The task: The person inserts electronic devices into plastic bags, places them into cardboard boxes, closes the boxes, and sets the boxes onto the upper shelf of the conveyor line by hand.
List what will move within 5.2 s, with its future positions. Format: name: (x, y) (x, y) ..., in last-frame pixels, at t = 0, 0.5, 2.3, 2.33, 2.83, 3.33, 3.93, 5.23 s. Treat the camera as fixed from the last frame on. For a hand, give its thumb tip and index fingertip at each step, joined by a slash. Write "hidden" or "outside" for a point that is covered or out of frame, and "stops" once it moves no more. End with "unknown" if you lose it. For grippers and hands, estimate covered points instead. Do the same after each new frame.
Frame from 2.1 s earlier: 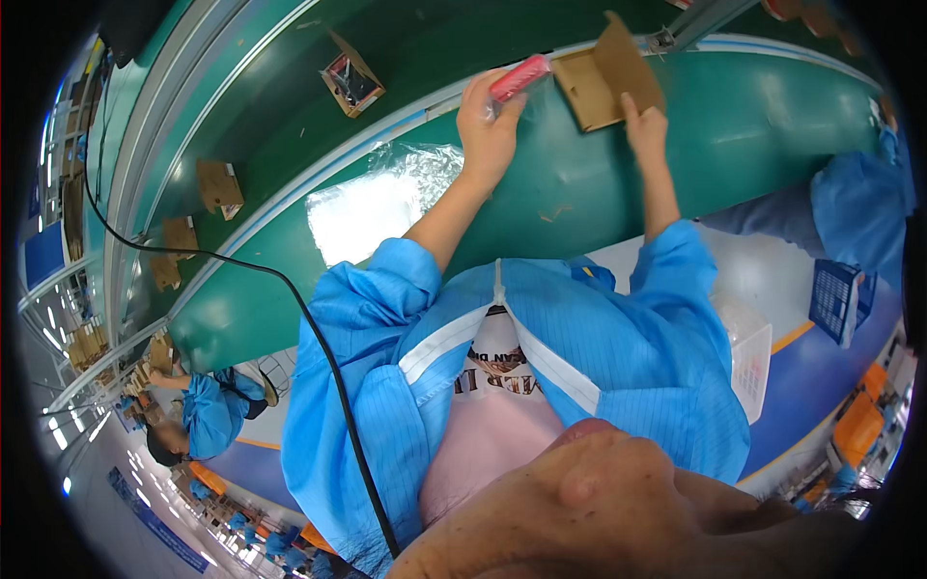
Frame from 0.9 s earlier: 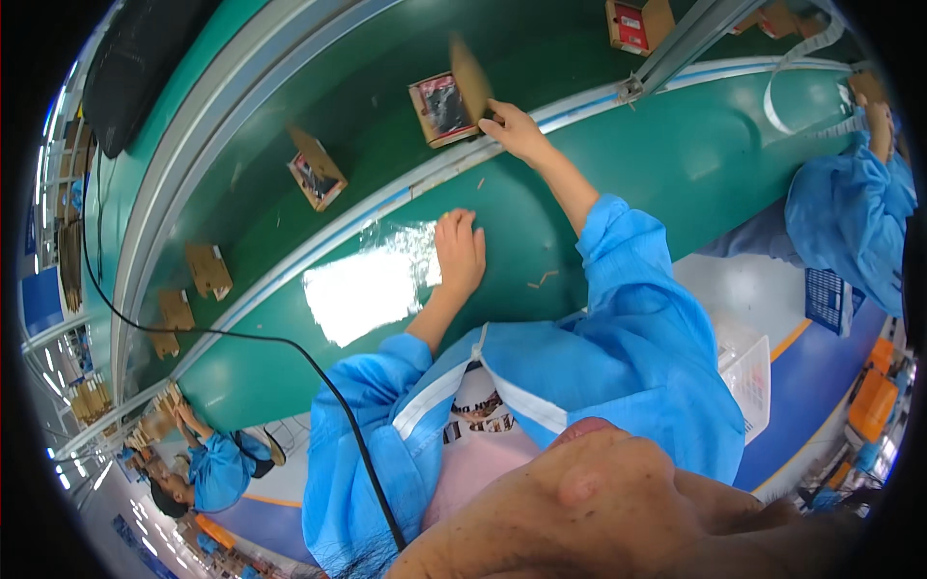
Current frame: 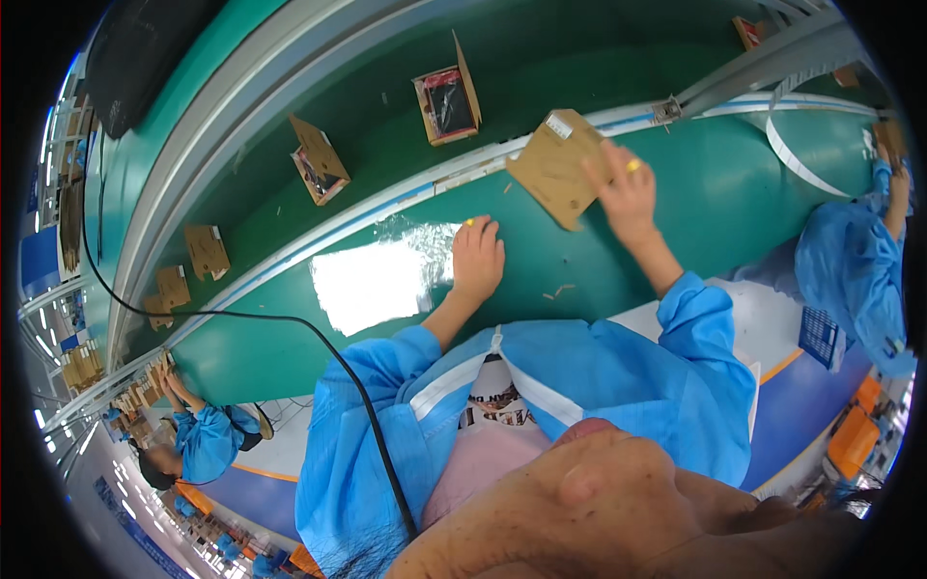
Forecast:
brown cardboard box: (559, 166) (623, 99) (557, 172) (557, 172) (557, 172) (557, 172) (557, 172) (478, 124)
red and black device: (625, 109) (559, 194) (503, 260) (502, 260) (504, 247) (495, 253) (471, 219) (466, 126)
clear plastic bag: (437, 249) (453, 242) (431, 241) (432, 242) (502, 251) (495, 259) (482, 222) (477, 143)
left hand: (501, 244)/(495, 224) (484, 221)/(489, 220) (467, 265)/(469, 255) (471, 270)/(474, 259) (537, 311)/(542, 301) (473, 241)/(495, 239) (460, 222)/(470, 214) (476, 137)/(462, 110)
right hand: (607, 179)/(591, 159) (642, 107)/(652, 102) (515, 274)/(523, 275) (516, 272)/(519, 275) (532, 260)/(537, 227) (524, 291)/(514, 290) (593, 206)/(589, 190) (513, 134)/(519, 134)

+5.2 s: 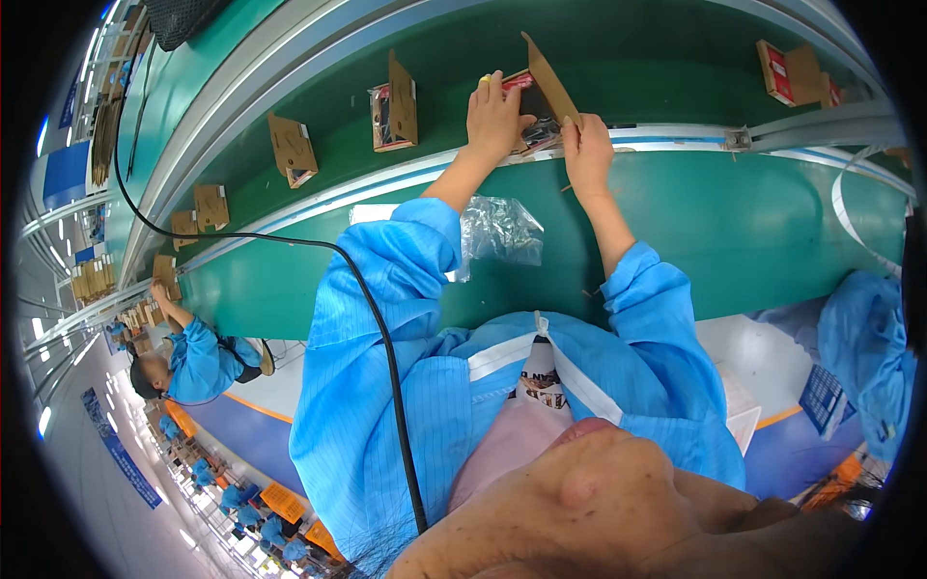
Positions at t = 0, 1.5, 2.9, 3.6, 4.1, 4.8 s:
brown cardboard box: (536, 104) (472, 113) (410, 134) (414, 89) stops
red and black device: (521, 104) (456, 179) (406, 139) (409, 91) stops
clear plastic bag: (530, 123) (458, 184) (407, 142) (409, 94) stops
clear plastic bag: (500, 232) (500, 232) (500, 232) (500, 232) (491, 232) (510, 191)
left hand: (530, 117)/(521, 87) (470, 136)/(485, 129) (432, 129)/(408, 124) (466, 200)/(455, 186) (465, 191)/(466, 178) (539, 224)/(536, 213)
right hand: (569, 121)/(574, 123) (522, 170)/(547, 134) (468, 128)/(477, 126) (515, 109)/(525, 90) (523, 224)/(523, 223) (554, 206)/(563, 208)

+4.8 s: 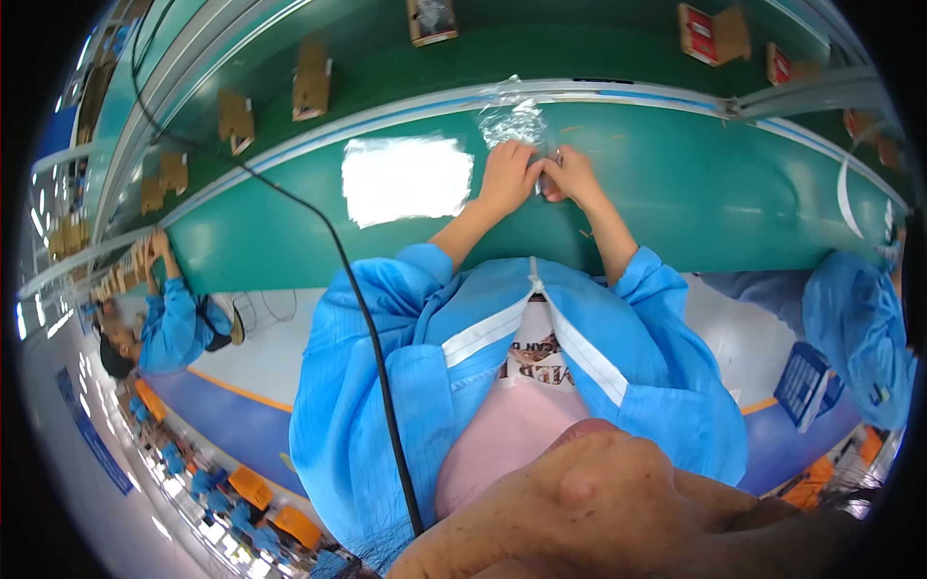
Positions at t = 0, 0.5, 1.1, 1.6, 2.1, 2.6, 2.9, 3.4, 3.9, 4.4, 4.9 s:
brown cardboard box: (713, 33) (705, 35) (635, 154) (701, 168) (701, 168) (701, 168) (701, 168) (701, 168) (701, 168) (655, 155) (617, 146)
red and black device: (698, 33) (692, 34) (657, 100) (617, 167) (612, 175) (554, 206) (547, 170) (541, 132) (571, 137) (619, 109) (603, 135)
clear plastic bag: (513, 123) (518, 155) (519, 146) (519, 147) (522, 147) (522, 147) (528, 133) (535, 141) (569, 145) (613, 106) (600, 139)
left hand: (536, 164)/(534, 153) (538, 190)/(532, 180) (543, 194)/(534, 171) (533, 184)/(532, 177) (535, 180)/(534, 178) (526, 161)/(527, 158) (539, 179)/(547, 170) (526, 186)/(530, 169) (562, 126)/(573, 129) (611, 115)/(616, 94) (597, 149)/(585, 114)
right hand: (550, 152)/(558, 157) (699, 58)/(714, 69) (665, 194)/(658, 172) (685, 216)/(696, 222) (610, 160)/(624, 139) (569, 223)/(579, 222) (558, 194)/(556, 197) (553, 149)/(569, 128) (600, 193)/(588, 190) (675, 177)/(675, 180) (632, 171)/(635, 168)

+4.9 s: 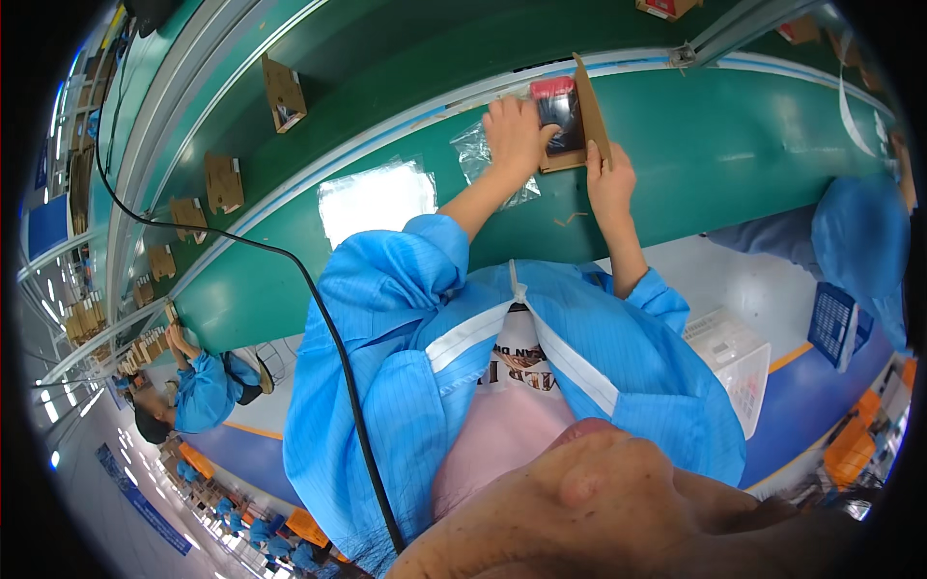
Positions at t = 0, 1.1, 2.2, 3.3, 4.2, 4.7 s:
brown cardboard box: (569, 123) (370, 80) stops
red and black device: (558, 114) (368, 79) stops
clear plastic bag: (558, 119) (369, 81) stops
brown cardboard box: (668, 7) (668, 7) (594, 138) (666, 111) stops
red and black device: outside outside (563, 160) (584, 149) (522, 188) (536, 169)
clear plastic bag: (492, 164) (486, 150) (475, 146) (498, 150) (507, 157) (533, 167)
left hand: (553, 131)/(531, 99) (502, 189)/(498, 185) (487, 171)/(486, 168) (522, 189)/(522, 186) (523, 209)/(533, 194) (510, 185)/(506, 178)
right hand: (593, 145)/(597, 141) (587, 30)/(616, 31) (646, 165)/(634, 143) (589, 132)/(597, 107) (567, 191)/(549, 203) (545, 185)/(538, 190)

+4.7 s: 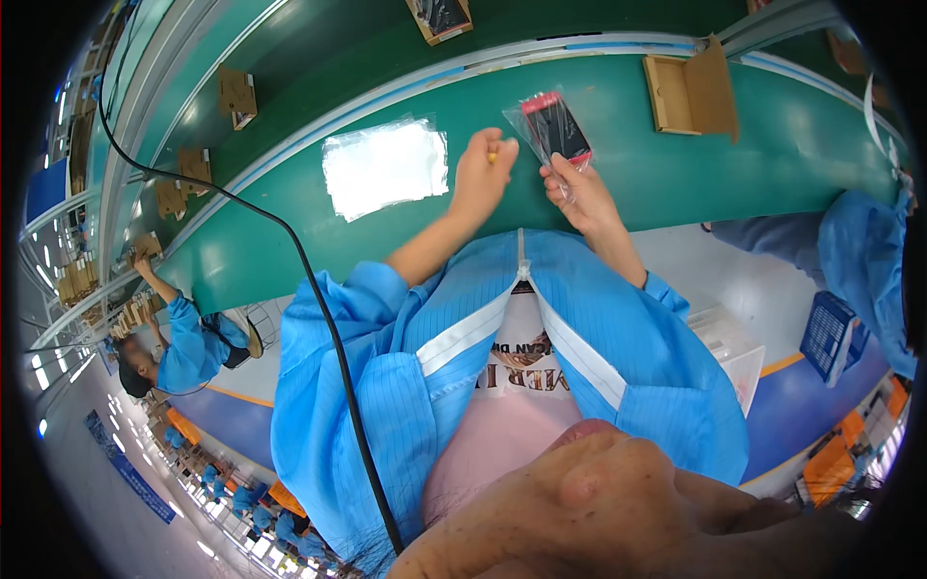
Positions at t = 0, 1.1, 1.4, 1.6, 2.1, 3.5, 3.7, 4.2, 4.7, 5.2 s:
brown cardboard box: (690, 93) (545, 99) (541, 97) (539, 101) (529, 100) (305, 64) stops
red and black device: (555, 132) (527, 92) (528, 90) (534, 108) (530, 109) outside stops
clear plastic bag: (549, 133) (521, 94) (522, 92) (532, 111) (530, 114) outside stops
brown cardboard box: hidden outside outside outside outside outside (646, 19) (535, 144) (641, 102) (641, 102)
red and black device: hidden outside outside outside outside outside (629, 29) (592, 75) (542, 140) (543, 134)
left hand: (524, 150)/(519, 143) (530, 108)/(518, 90) (523, 101)/(508, 96) (530, 112)/(511, 116) (530, 124)/(531, 88) (497, 128)/(479, 104) (497, 123)/(481, 100) (489, 119)/(475, 94) (472, 157)/(461, 131) (507, 192)/(500, 160)
right hand: (560, 153)/(551, 159) (571, 125)/(574, 114) (567, 125)/(569, 115) (567, 124)/(568, 114) (562, 125)/(564, 116) (707, 0)/(710, 14) (665, 35)/(663, 28) (583, 165)/(559, 142) (656, 176)/(665, 173) (523, 142)/(526, 131)

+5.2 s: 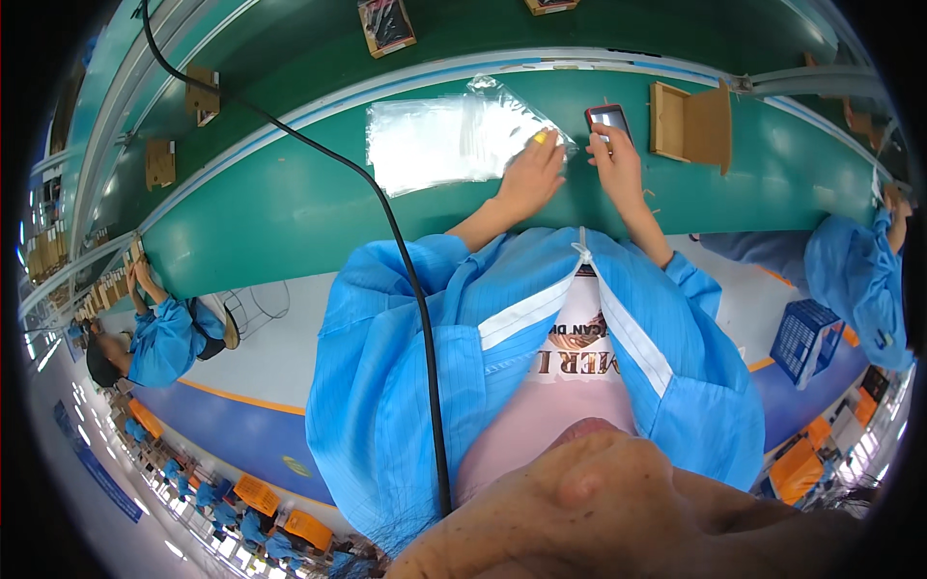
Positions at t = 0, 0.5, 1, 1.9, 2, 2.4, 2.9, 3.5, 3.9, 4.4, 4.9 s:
brown cardboard box: (688, 124) (688, 124) (688, 124) (688, 124) (688, 124) (688, 124) (688, 124) (688, 124) (610, 106) (605, 109) (637, 68)
red and black device: (608, 133) (613, 134) (613, 134) (586, 152) (577, 154) (566, 136) (582, 127) (568, 65) (616, 124) (598, 109) hidden
clear plastic bag: (519, 123) (511, 131) (518, 113) (529, 114) (527, 115) (542, 112) (576, 133) (565, 72) (612, 126) (596, 112) hidden
left hand: (563, 183)/(561, 151) (457, 131)/(429, 110) (552, 150)/(547, 145) (542, 130)/(542, 127) (538, 126)/(540, 123) (572, 146)/(579, 137) (563, 142)/(565, 138) (571, 78)/(568, 64) (608, 134)/(607, 115) (591, 119)/(592, 75) (676, 102)/(690, 79)
right hand: (593, 137)/(594, 127) (549, 139)/(565, 130) (566, 126)/(578, 125) (599, 168)/(600, 161) (591, 175)/(600, 169) (597, 144)/(582, 149) (592, 146)/(585, 134) (705, 158)/(722, 156) (633, 138)/(633, 132) (629, 137)/(630, 131) (639, 89)/(640, 96)

